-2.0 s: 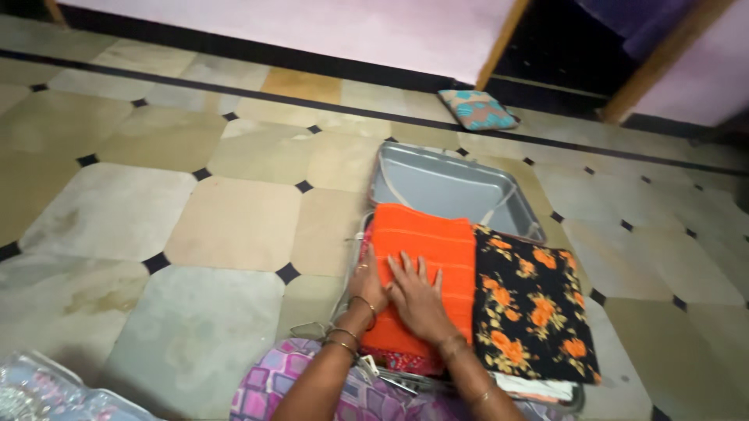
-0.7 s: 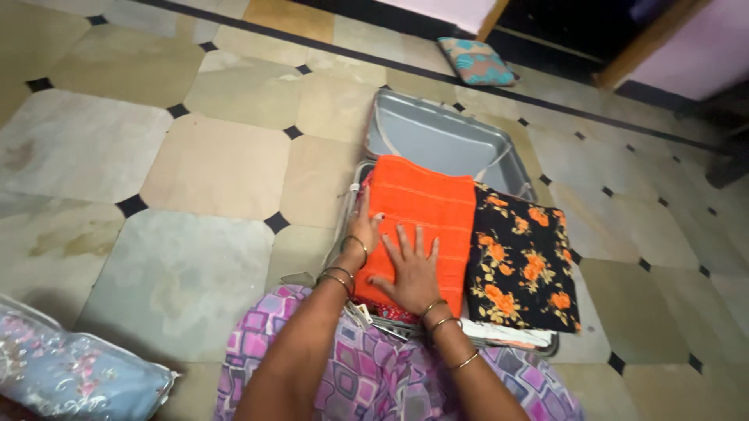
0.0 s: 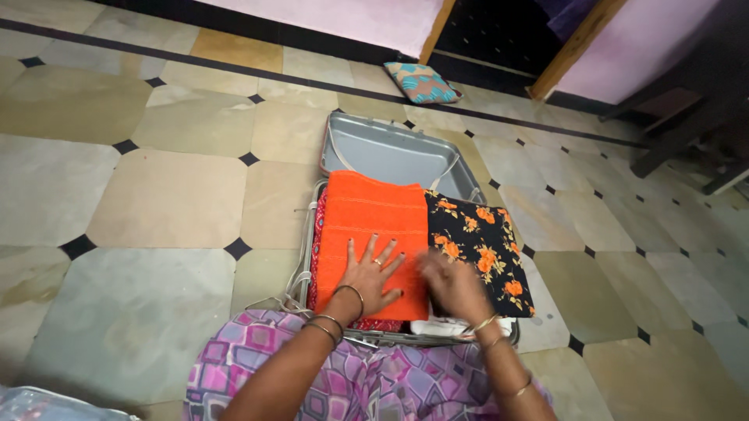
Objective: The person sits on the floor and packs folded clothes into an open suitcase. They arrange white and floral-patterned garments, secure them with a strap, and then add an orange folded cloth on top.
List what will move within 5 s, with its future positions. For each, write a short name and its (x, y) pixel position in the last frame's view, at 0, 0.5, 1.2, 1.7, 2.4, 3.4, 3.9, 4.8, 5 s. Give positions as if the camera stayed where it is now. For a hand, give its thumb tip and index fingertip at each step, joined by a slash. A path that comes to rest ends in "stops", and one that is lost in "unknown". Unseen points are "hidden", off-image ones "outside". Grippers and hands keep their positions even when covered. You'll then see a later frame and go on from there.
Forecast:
orange folded cloth: (373, 246) (380, 240) (380, 240) (380, 240) (380, 240) (380, 240) (380, 240) (388, 240) (388, 241)
black floral folded garment: (477, 254) (479, 267) (493, 259) (488, 255) (485, 259) (495, 263) (495, 260) (518, 258) (504, 260)
left hand: (398, 294)/(401, 255) (401, 275)/(401, 238) (486, 263)/(480, 233) (505, 256)/(497, 224) (516, 240)/(503, 234) (499, 264)/(496, 236) (475, 281)/(472, 250) (433, 260)/(427, 227) (433, 262)/(428, 228)
right hand: (424, 270)/(421, 258) (456, 267)/(474, 240) (479, 270)/(497, 248) (522, 264)/(536, 257) (511, 264)/(538, 259) (510, 260)/(529, 249) (501, 279)/(533, 272) (460, 266)/(475, 242) (496, 265)/(511, 248)

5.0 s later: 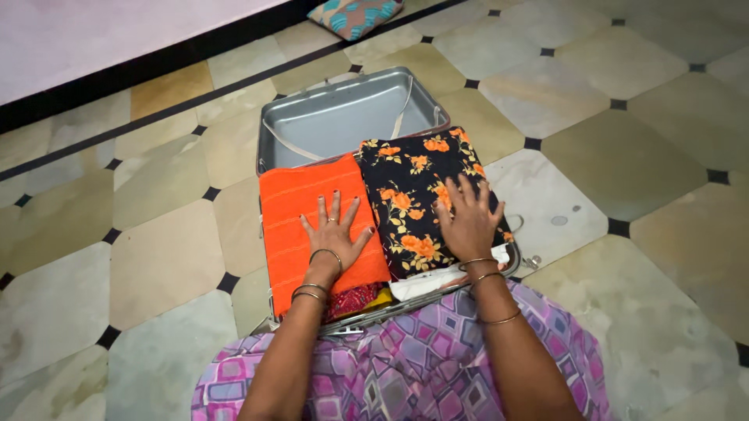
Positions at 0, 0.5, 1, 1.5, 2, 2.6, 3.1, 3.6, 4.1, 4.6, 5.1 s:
white suitcase strap: hidden hidden hidden hidden (269, 277) (269, 277) (269, 277) (269, 277) (278, 262) (280, 270) (275, 271)
white suitcase strap with buckle: (518, 236) (518, 236) hidden hidden hidden hidden hidden hidden hidden hidden (537, 234)
left hand: (372, 231)/(357, 198) (323, 255)/(305, 227) (306, 243)/(266, 218) (311, 242)/(267, 215) (312, 247)/(265, 217) (322, 259)/(263, 239) (310, 254)/(265, 254) (310, 254)/(281, 253) (281, 267)/(280, 283) (288, 286)/(295, 301) (278, 292)/(279, 292)
right hand: (437, 206)/(448, 179) (428, 216)/(440, 183) (381, 207)/(389, 175) (340, 189)/(352, 161) (349, 222)/(355, 186) (259, 249)/(248, 234) (268, 230)/(263, 206) (288, 218)/(290, 180) (309, 272)/(303, 232) (425, 223)/(416, 218) (529, 250)/(538, 247)

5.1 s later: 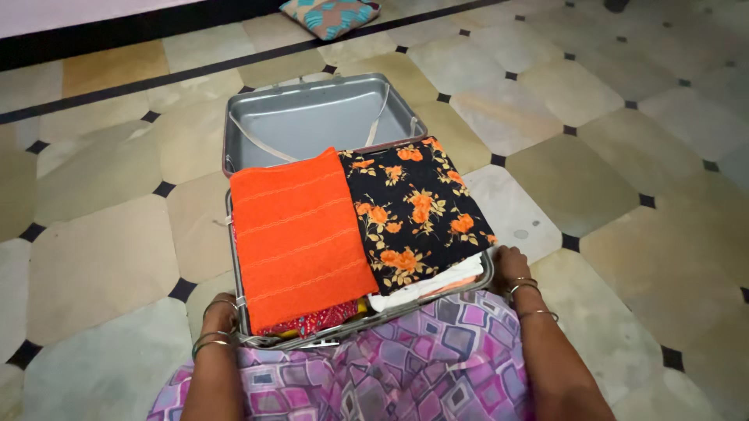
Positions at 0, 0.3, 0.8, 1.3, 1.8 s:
white suitcase strap: (232, 275) (205, 270) (209, 213) (327, 232) (295, 261)
white suitcase strap with buckle: (496, 246) (500, 245) (424, 147) (406, 191) (395, 180)
left hand: (234, 298)/(235, 297) (173, 259)/(159, 258) (225, 125)/(225, 114) (375, 133)/(378, 123) (341, 174)/(348, 181)
right hand: (488, 261)/(496, 259) (512, 235)/(510, 246) (402, 137)/(406, 117) (296, 245)/(299, 241) (341, 285)/(347, 282)

